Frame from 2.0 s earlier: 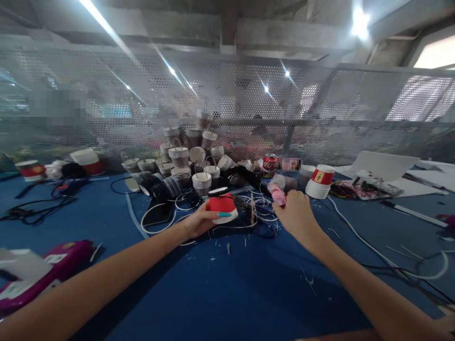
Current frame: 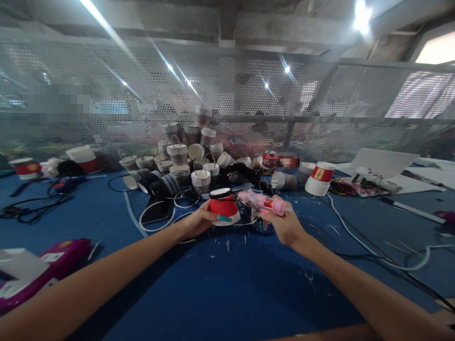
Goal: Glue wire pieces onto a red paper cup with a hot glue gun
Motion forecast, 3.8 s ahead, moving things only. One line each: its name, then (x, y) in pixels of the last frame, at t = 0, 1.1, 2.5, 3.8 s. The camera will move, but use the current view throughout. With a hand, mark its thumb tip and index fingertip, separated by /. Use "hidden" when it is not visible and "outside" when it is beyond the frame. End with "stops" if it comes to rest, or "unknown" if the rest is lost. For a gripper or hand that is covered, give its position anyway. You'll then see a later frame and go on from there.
pink hot glue gun: (264, 203) (285, 221) (285, 221) (269, 195)
left hand: (221, 220)/(231, 203) (226, 220)/(231, 204) (221, 218)/(232, 201) (223, 216)/(221, 189)
right hand: (261, 211)/(269, 218) (263, 230)/(245, 212) (261, 236)/(251, 226) (273, 208)/(275, 205)

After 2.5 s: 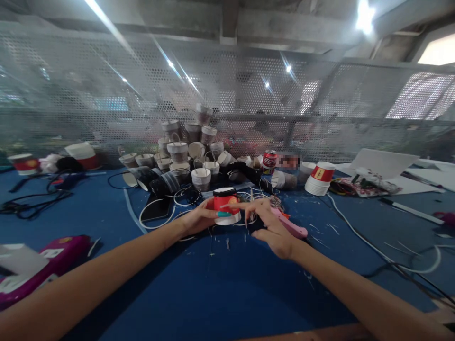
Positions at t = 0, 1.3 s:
red paper cup: (226, 207) (220, 198)
pink hot glue gun: (286, 222) (269, 194)
left hand: (221, 216)/(233, 199) (223, 214)/(221, 188)
right hand: (261, 235)/(251, 225) (273, 208)/(275, 204)

